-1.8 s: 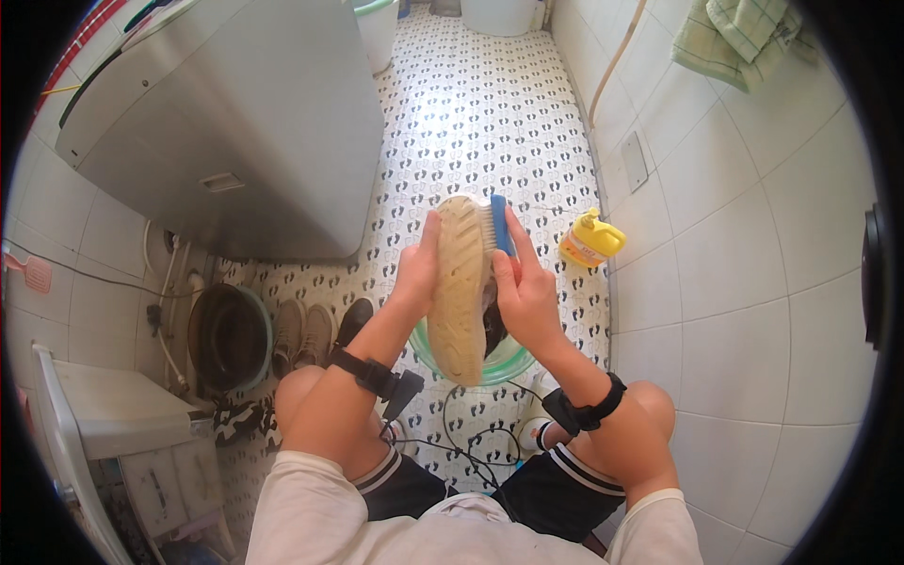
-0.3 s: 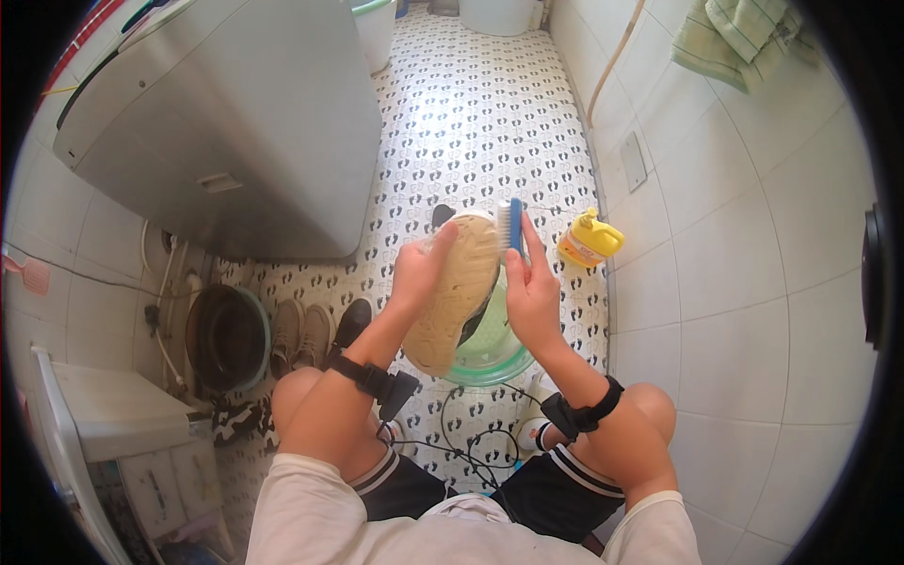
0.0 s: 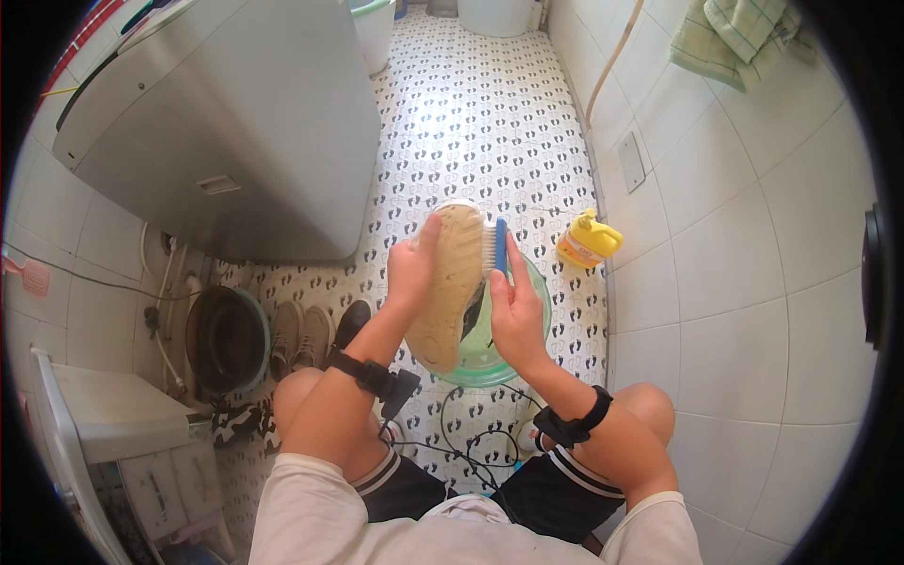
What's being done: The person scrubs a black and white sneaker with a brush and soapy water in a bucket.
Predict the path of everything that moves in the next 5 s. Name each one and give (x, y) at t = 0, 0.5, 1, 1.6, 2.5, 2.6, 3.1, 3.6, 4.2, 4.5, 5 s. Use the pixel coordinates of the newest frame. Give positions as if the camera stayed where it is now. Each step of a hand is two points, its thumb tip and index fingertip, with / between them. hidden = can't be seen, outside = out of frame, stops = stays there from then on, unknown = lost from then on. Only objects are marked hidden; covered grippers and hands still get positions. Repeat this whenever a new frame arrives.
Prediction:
black and white sneaker: (449, 287) (444, 286) (479, 277) (475, 288) (470, 301) (472, 301) (466, 315) (459, 310) stops
blue scrub brush with red handle: (499, 251) (492, 255) (527, 245) (521, 237) (506, 235) (517, 232) (499, 230) (490, 243) (485, 243) (501, 246) (491, 242)
left hand: (436, 219)/(447, 245) (429, 215)/(446, 241) (471, 244)/(470, 248) (481, 258)/(460, 236) (463, 246)/(472, 241) (460, 241)/(468, 238) (470, 256)/(462, 236) (457, 245)/(449, 228) (470, 254)/(459, 232) (464, 250)/(457, 229) (463, 247)/(454, 226)
right hand: (498, 270)/(514, 231) (492, 276)/(510, 236) (471, 277)/(533, 240) (484, 273)/(525, 229) (499, 257)/(516, 226) (513, 252)/(528, 222) (510, 256)/(513, 216) (504, 269)/(500, 227) (500, 269)/(487, 228) (515, 266)/(503, 230) (506, 265)/(494, 228)

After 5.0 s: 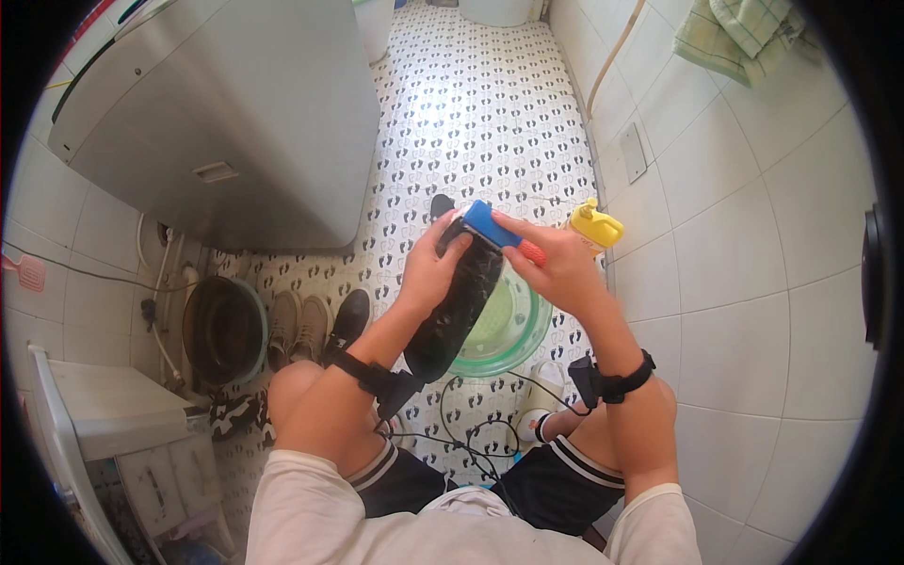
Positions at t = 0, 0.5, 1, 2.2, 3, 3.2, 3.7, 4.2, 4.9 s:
black and white sneaker: (459, 299) (464, 300) (468, 290) (465, 285) (460, 285) (449, 275) (449, 275) (451, 279) (456, 280)
blue scrub brush with red handle: (496, 229) (488, 220) (495, 211) (503, 203) (508, 216) (497, 235) stops
left hand: (466, 234)/(457, 213) (470, 237)/(454, 216) (456, 220)/(446, 207) (451, 216)/(440, 201) (445, 215)/(435, 203) (433, 205)/(423, 194) (427, 206)/(419, 197) (432, 210)/(423, 201) (435, 212)/(430, 203)
right hand: (510, 252)/(499, 214) (499, 245)/(489, 206) (504, 240)/(503, 197) (503, 232)/(518, 188) (506, 240)/(523, 205) (496, 255)/(513, 221) (490, 265)/(507, 229) stops

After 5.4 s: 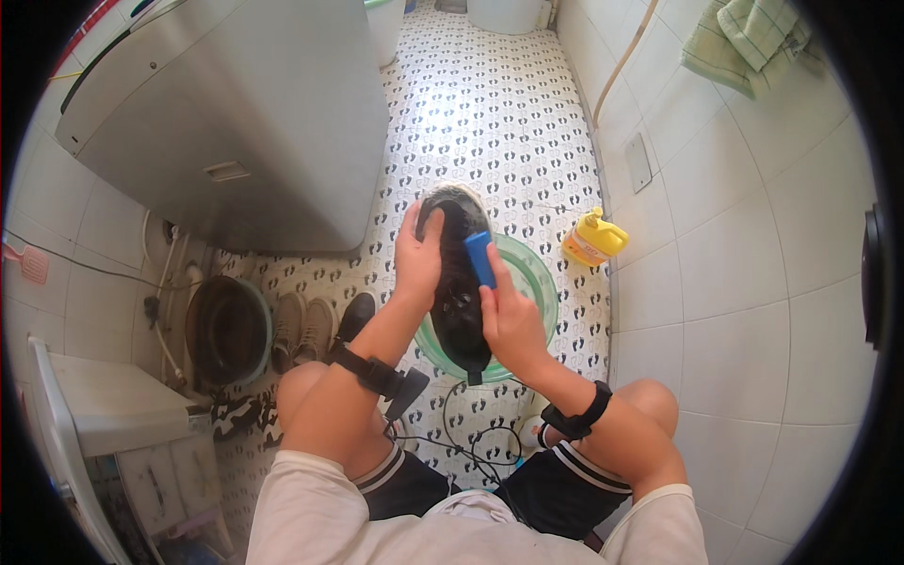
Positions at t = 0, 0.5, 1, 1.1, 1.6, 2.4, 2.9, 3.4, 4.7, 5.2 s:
black and white sneaker: (459, 280) (451, 277) (448, 275) (451, 276) (445, 272) (439, 266) (441, 268) (444, 269) (447, 276) (447, 279)
blue scrub brush with red handle: (483, 264) (478, 272) (474, 275) (476, 271) (477, 272) (466, 291) (466, 287) (471, 275) (486, 253) (491, 251)
left hand: (439, 211)/(428, 203) (431, 209)/(422, 204) (424, 203)/(417, 201) (429, 204)/(417, 201) (418, 201)/(414, 199) (405, 201)/(394, 201) (407, 202)/(406, 201) (412, 203)/(412, 201) (413, 209)/(415, 209) (421, 209)/(428, 207)
right hand: (485, 291)/(495, 244) (482, 295)/(494, 252) (478, 301)/(485, 256) (483, 293)/(490, 250) (481, 295)/(486, 252) (471, 309)/(475, 270) (470, 309)/(472, 270) (478, 297)/(480, 254) (492, 272)/(501, 235) (495, 270)/(505, 234)

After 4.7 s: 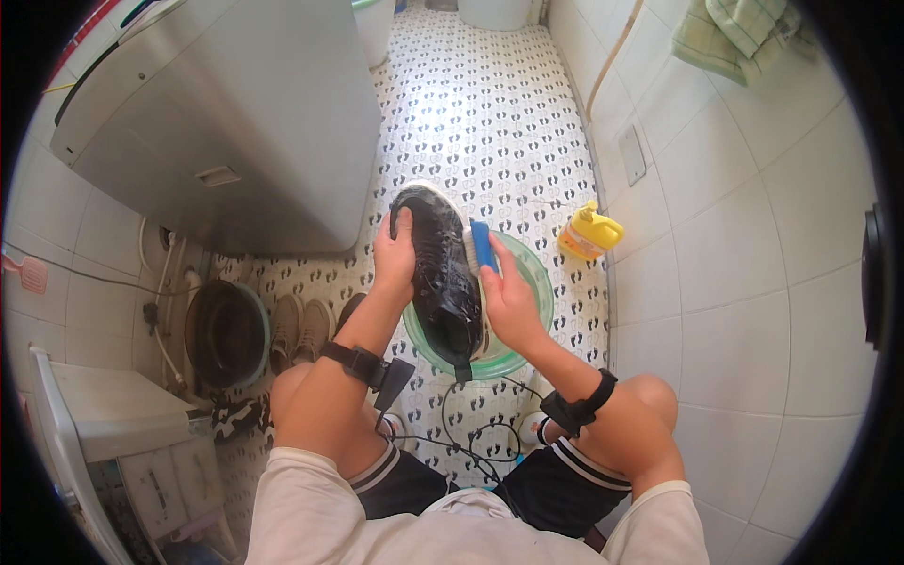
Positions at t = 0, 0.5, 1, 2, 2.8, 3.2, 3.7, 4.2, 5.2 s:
black and white sneaker: (444, 274) (443, 277) (445, 279) (456, 292) (452, 287) (452, 280) (448, 276) (443, 277) (440, 277)
blue scrub brush with red handle: (482, 250) (486, 248) (487, 248) (498, 229) (497, 248) (494, 250) (490, 255) (490, 257) (478, 268)
left hand: (409, 208)/(411, 207) (416, 207)/(423, 205) (422, 211)/(431, 209) (448, 224)/(447, 214) (442, 220)/(441, 210) (432, 210)/(434, 204) (421, 206)/(429, 203) (411, 205)/(424, 205) (406, 207)/(414, 211)
right hand: (487, 269)/(496, 232) (491, 267)/(500, 231) (493, 264)/(502, 225) (505, 249)/(518, 208) (498, 267)/(515, 227) (494, 271)/(511, 232) (492, 274)/(507, 235) (493, 274)/(501, 243) (480, 289)/(492, 249)

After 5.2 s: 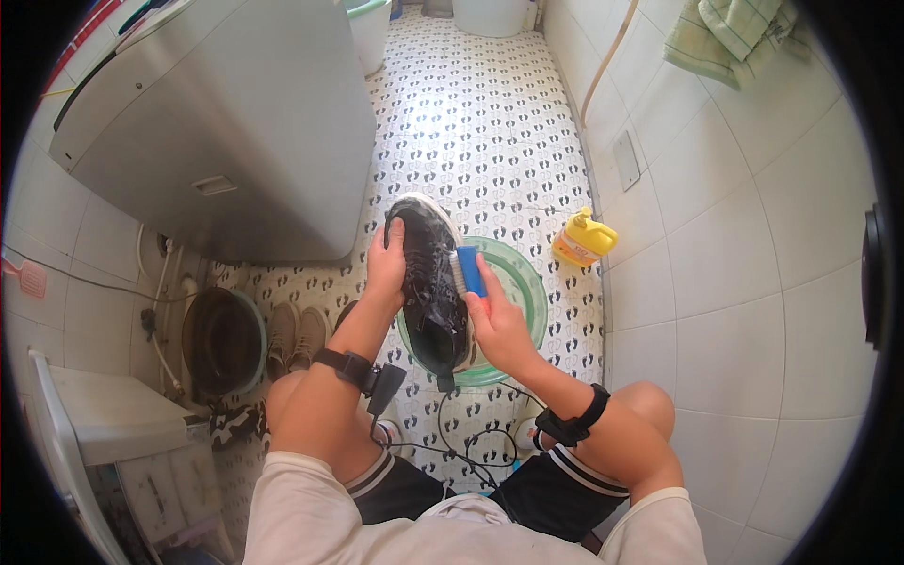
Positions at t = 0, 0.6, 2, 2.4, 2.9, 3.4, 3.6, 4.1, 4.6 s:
black and white sneaker: (432, 285) (445, 287) (449, 259) (454, 265) (458, 267) (449, 263) (436, 259) (430, 257) (425, 255)
blue scrub brush with red handle: (469, 275) (486, 254) (494, 247) (498, 236) (506, 233) (488, 251) (478, 269) (473, 271) (470, 274)
left hand: (398, 216)/(406, 219) (412, 222)/(428, 233) (436, 240)/(438, 235) (441, 245)/(446, 240) (446, 250)/(448, 239) (432, 241)/(440, 239) (419, 233)/(430, 236) (412, 234)/(427, 239) (407, 234)/(422, 242)
right hand: (471, 297)/(483, 256) (465, 290)/(499, 232) (498, 268)/(503, 239) (502, 258)/(511, 225) (506, 259)/(518, 222) (491, 272)/(501, 241) (485, 289)/(490, 258) (480, 291)/(484, 261) (477, 296)/(481, 262)

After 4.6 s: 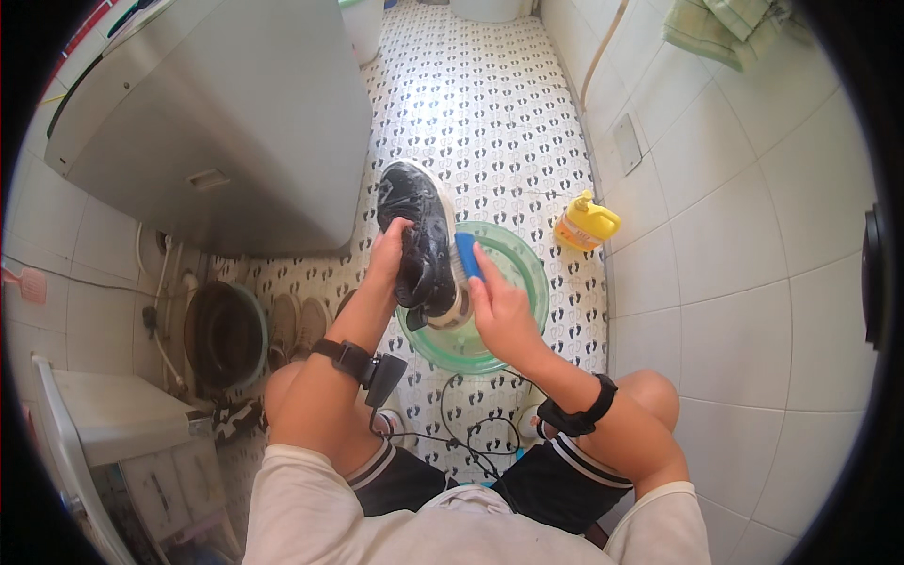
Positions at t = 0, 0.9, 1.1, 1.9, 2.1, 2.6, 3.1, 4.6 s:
blue scrub brush with red handle: (468, 260) (469, 267) (475, 261) (475, 261) (468, 279) (469, 279) (466, 285) (474, 272)
left hand: (404, 221)/(419, 229) (408, 222)/(417, 222) (413, 222)/(420, 223) (406, 222)/(418, 223) (390, 217)/(403, 219) (388, 215)/(400, 220) (390, 218)/(402, 221) (398, 217)/(413, 222)
right hand: (475, 282)/(479, 247) (474, 288)/(483, 255) (478, 284)/(488, 247) (479, 286)/(488, 247) (473, 305)/(480, 262) (477, 306)/(482, 261) (474, 309)/(479, 266) (480, 293)/(488, 258)

